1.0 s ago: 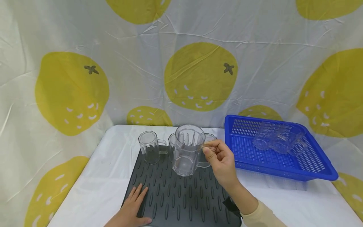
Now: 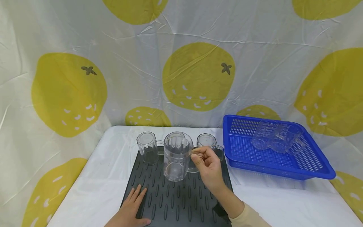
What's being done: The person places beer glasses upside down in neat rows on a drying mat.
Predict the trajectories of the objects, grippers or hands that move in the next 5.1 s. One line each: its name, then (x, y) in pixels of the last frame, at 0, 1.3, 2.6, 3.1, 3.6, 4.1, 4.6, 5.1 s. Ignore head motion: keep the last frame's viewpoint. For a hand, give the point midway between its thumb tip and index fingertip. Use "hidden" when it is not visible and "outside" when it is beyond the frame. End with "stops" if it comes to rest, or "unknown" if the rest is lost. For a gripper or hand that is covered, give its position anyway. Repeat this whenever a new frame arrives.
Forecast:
clear beer mug: (177, 156) (171, 161) (174, 161) (167, 175) (168, 178) (170, 181) (173, 182) (174, 177)
left hand: (151, 205) (152, 205) (172, 166) (175, 164) (177, 163) (175, 165) (171, 165) (174, 169)
right hand: (196, 155) (189, 160) (192, 164) (187, 176) (188, 178) (202, 163) (209, 159) (211, 160)

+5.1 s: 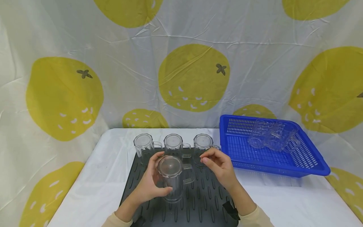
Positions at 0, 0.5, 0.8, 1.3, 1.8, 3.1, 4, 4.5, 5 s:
clear beer mug: (171, 178) (172, 178) (169, 178) (158, 183) (147, 186) (140, 189) stops
left hand: (171, 170) (172, 174) (169, 173) (160, 177) (147, 181) (142, 184) (136, 198) (138, 204) (137, 205)
right hand: (207, 160) (195, 164) (188, 168) (175, 176) (163, 181) (155, 185) (173, 167) (207, 149) (245, 136)

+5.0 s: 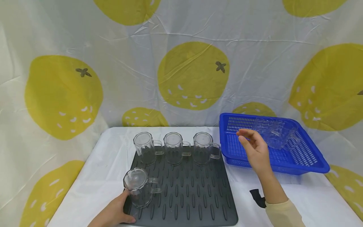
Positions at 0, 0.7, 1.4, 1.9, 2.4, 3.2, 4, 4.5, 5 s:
clear beer mug: (259, 131) (259, 131) (259, 131) (259, 131) (259, 131) (259, 131) (260, 134) (263, 137) (265, 135)
right hand: (244, 134) (282, 123) (285, 124) (288, 129) (288, 131) unknown

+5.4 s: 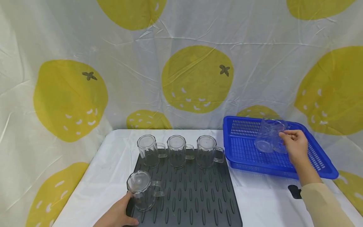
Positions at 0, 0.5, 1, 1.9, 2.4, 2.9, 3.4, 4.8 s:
clear beer mug: (269, 136) (267, 130) (265, 127) (249, 132) (236, 138) (220, 146) (208, 153) (192, 161)
left hand: (140, 206) (140, 205) (140, 205) (140, 205) (140, 205) (140, 205) (140, 205) (142, 219)
right hand: (287, 133) (286, 129) (285, 127) (272, 133) (258, 139) (242, 146) (230, 152) (211, 160)

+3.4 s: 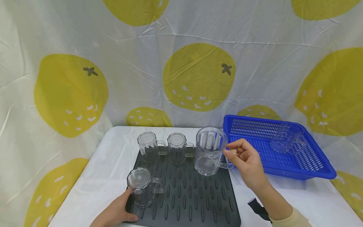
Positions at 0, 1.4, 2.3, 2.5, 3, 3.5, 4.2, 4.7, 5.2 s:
clear beer mug: (209, 151) (194, 159) (193, 164) (191, 168) (187, 175) (185, 191) (188, 199) (185, 197) (188, 196)
left hand: (140, 202) (142, 215) (178, 179) (181, 179) (186, 177) (191, 177) (193, 183) (188, 180) (186, 177)
right hand: (231, 151) (212, 158) (212, 164) (210, 166) (207, 174) (205, 186) (206, 181) (219, 168) (221, 167)

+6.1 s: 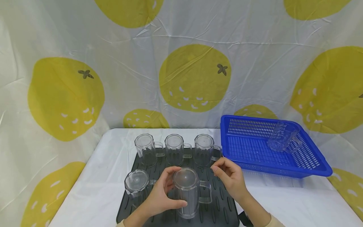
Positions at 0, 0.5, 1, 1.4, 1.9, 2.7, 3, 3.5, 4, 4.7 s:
clear beer mug: (187, 192) (185, 188) (182, 185) (180, 185) (179, 186) stops
left hand: (186, 184) (185, 184) (183, 182) (183, 181) (182, 181) (181, 177) (179, 174) (170, 179) (131, 171) (137, 197)
right hand: (217, 170) (205, 174) (199, 179) (197, 181) (195, 182) (194, 182) (194, 182) (200, 178) (207, 173) (218, 164)

